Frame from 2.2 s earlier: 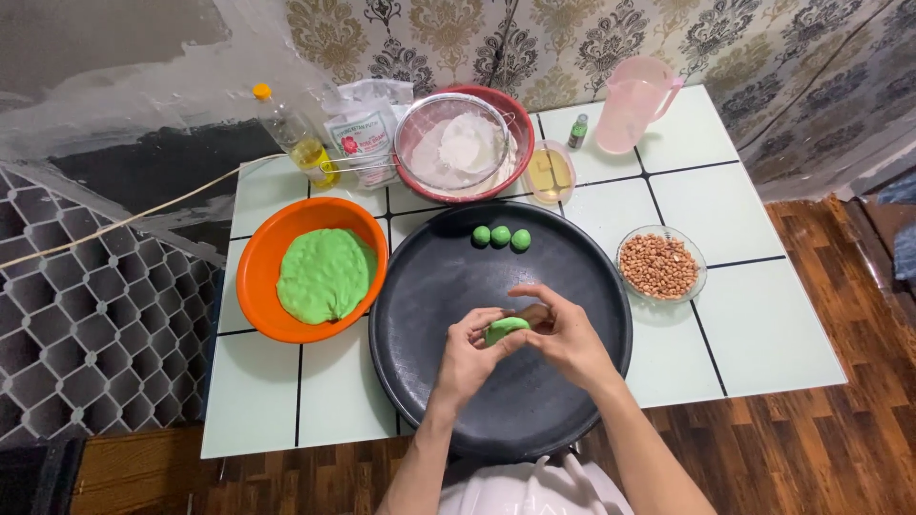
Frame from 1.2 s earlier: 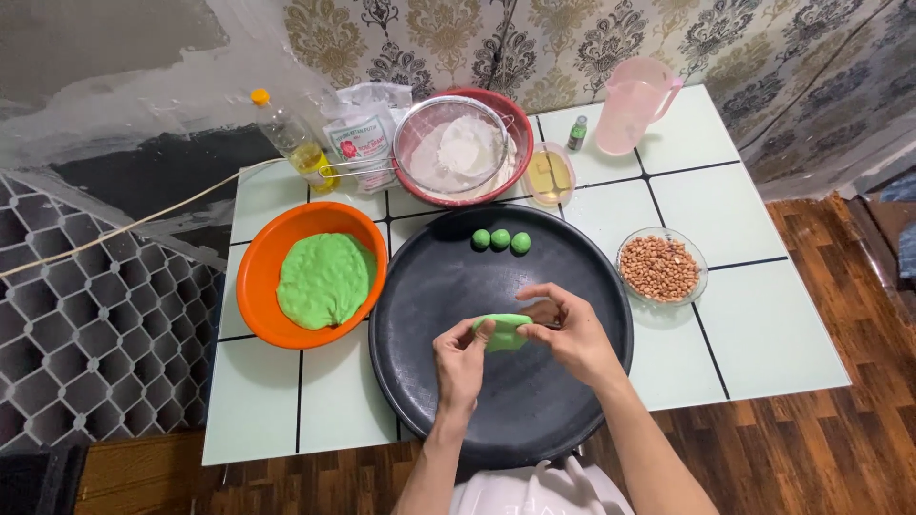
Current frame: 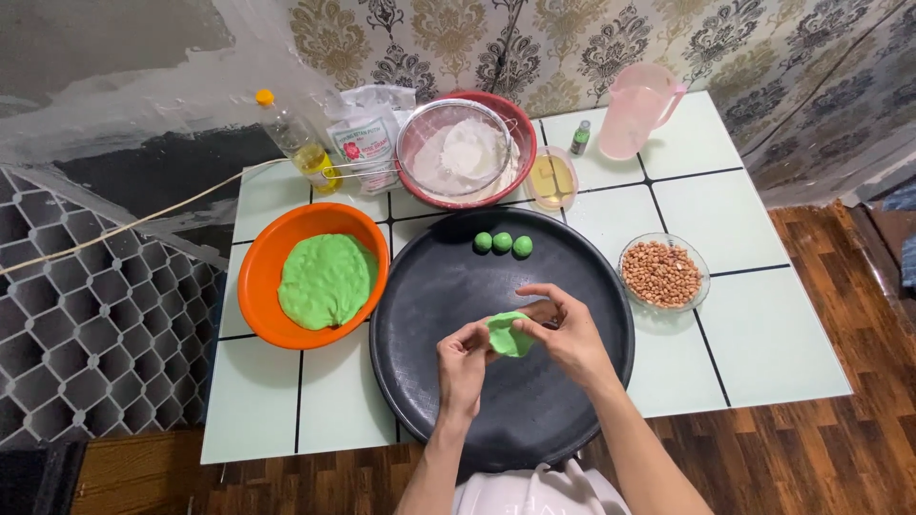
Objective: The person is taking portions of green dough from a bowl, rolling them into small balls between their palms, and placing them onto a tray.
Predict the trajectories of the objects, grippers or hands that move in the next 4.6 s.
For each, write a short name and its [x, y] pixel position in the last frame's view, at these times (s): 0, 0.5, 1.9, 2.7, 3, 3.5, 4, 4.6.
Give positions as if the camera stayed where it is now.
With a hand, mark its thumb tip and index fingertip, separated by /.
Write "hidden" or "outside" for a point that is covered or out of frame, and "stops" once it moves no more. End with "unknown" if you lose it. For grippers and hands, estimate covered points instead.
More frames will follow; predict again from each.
small piece of green dough: [508, 333] [512, 335] [504, 348] [497, 332] [507, 337] [509, 336] [513, 331] [519, 350]
left hand: [491, 317]/[503, 314] [516, 342]/[506, 318] [508, 331]/[515, 335] [461, 316]/[484, 319] [481, 331]/[500, 317] [504, 344]/[501, 317] [498, 341]/[501, 319] [508, 347]/[489, 321]
right hand: [510, 328]/[514, 291] [516, 331]/[516, 294] [510, 348]/[501, 295] [513, 329]/[522, 308] [517, 331]/[514, 306] [526, 343]/[521, 308] [539, 322]/[529, 301] [563, 365]/[497, 332]

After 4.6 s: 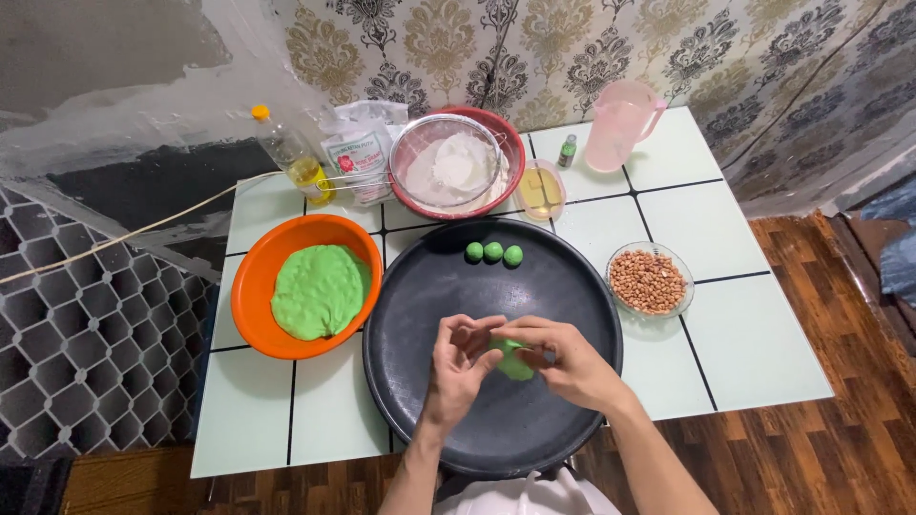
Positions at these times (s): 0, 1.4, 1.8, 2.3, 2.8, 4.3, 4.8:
small piece of green dough: [511, 358] [494, 354] [489, 350] [496, 342] [470, 366] [470, 350] [471, 363]
left hand: [500, 354]/[481, 329] [484, 352]/[483, 355] [484, 347]/[486, 327] [476, 347]/[478, 328] [416, 322]/[487, 298] [405, 366]/[430, 294] [395, 349]/[440, 289]
right hand: [553, 372]/[489, 340] [504, 348]/[485, 331] [497, 347]/[488, 330] [514, 345]/[498, 322] [474, 364]/[454, 345] [460, 374]/[463, 362] [398, 350]/[447, 292]

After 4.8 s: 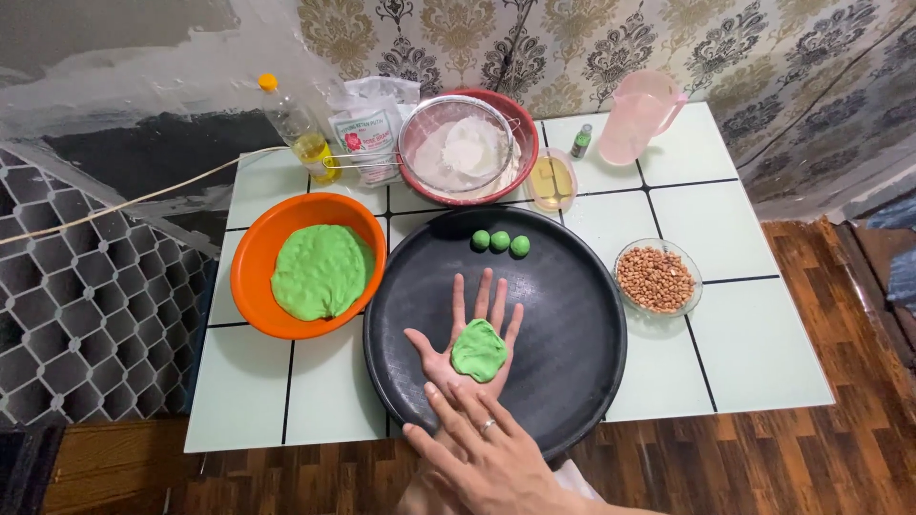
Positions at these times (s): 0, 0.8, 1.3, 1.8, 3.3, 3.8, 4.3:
left hand: [401, 332]/[449, 273] [400, 317]/[458, 276] [430, 308]/[483, 279] [427, 307]/[478, 279] [441, 303]/[493, 273] [429, 305]/[481, 271] [436, 306]/[483, 272]
right hand: [403, 333]/[456, 277] [547, 342]/[551, 320] [651, 298]/[651, 287] [666, 291]/[664, 281] [526, 357]/[498, 350] [514, 343]/[497, 337] [505, 350]/[494, 346]

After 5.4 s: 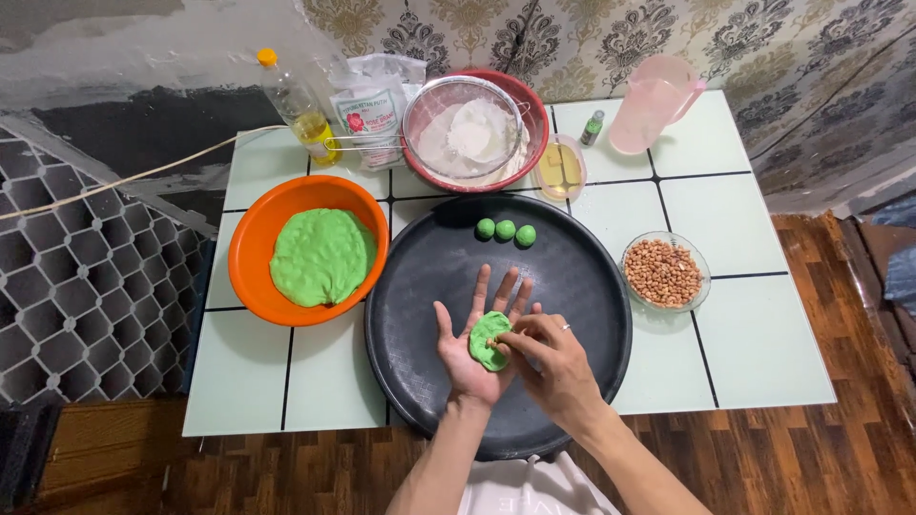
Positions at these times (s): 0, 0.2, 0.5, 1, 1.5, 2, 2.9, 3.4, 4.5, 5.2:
small piece of green dough: [490, 340] [490, 341] [491, 341] [497, 342] [493, 345] [485, 343] [508, 370] [493, 349] [484, 339] [481, 339]
left hand: [435, 301]/[487, 265] [436, 301]/[486, 266] [434, 301]/[486, 265] [442, 301]/[493, 269] [437, 302]/[495, 273] [439, 301]/[490, 270] [461, 297]/[554, 302] [441, 290]/[520, 272] [416, 303]/[473, 260] [417, 309]/[466, 267]
right hand: [505, 348]/[499, 337] [505, 352]/[495, 338] [498, 372]/[497, 344] [498, 363]/[502, 319] [502, 358]/[494, 325] [502, 357]/[489, 333] [518, 369]/[484, 367] [515, 357]/[494, 337] [494, 339]/[486, 327] [487, 346]/[490, 321]

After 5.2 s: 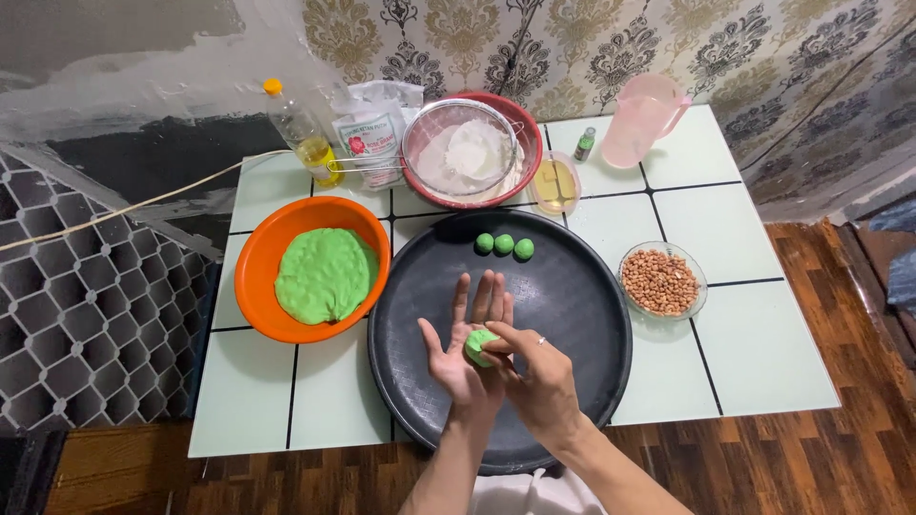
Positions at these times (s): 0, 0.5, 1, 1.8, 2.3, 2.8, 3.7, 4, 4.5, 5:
left hand: [418, 319]/[464, 277] [426, 310]/[480, 275] [433, 302]/[484, 274] [436, 310]/[484, 278] [427, 321]/[468, 280] [427, 306]/[461, 276] [448, 298]/[497, 276] [445, 303]/[489, 278] [438, 315]/[483, 282] [448, 314]/[479, 287]
right hand: [487, 353]/[489, 329] [494, 361]/[486, 326] [485, 373]/[485, 336] [485, 349]/[489, 338] [473, 345]/[493, 325] [488, 357]/[498, 322] [496, 361]/[502, 330] [505, 354]/[508, 323] [496, 350]/[508, 326] [488, 357]/[496, 334]

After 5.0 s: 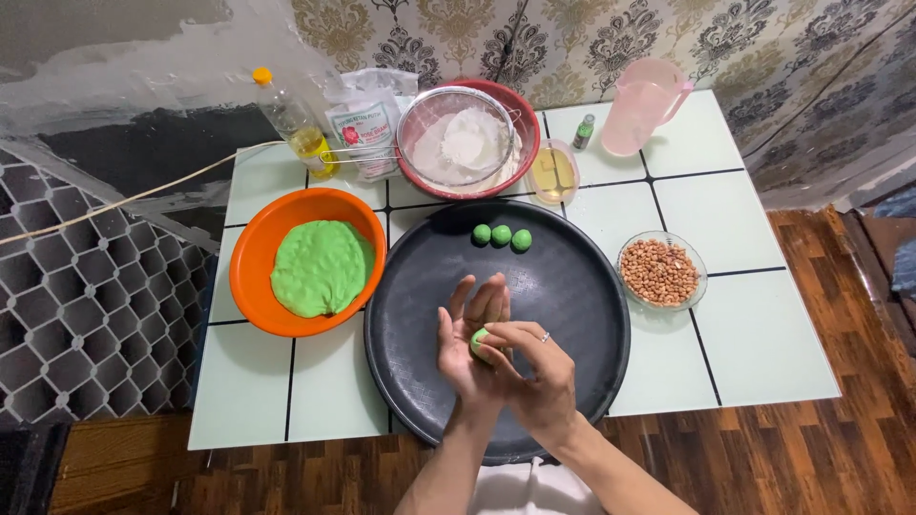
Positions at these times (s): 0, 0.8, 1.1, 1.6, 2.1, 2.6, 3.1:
left hand: [441, 310]/[472, 282] [427, 326]/[471, 283] [447, 298]/[474, 274] [431, 299]/[494, 275] [442, 295]/[500, 277] [426, 295]/[488, 272] [447, 291]/[508, 276]

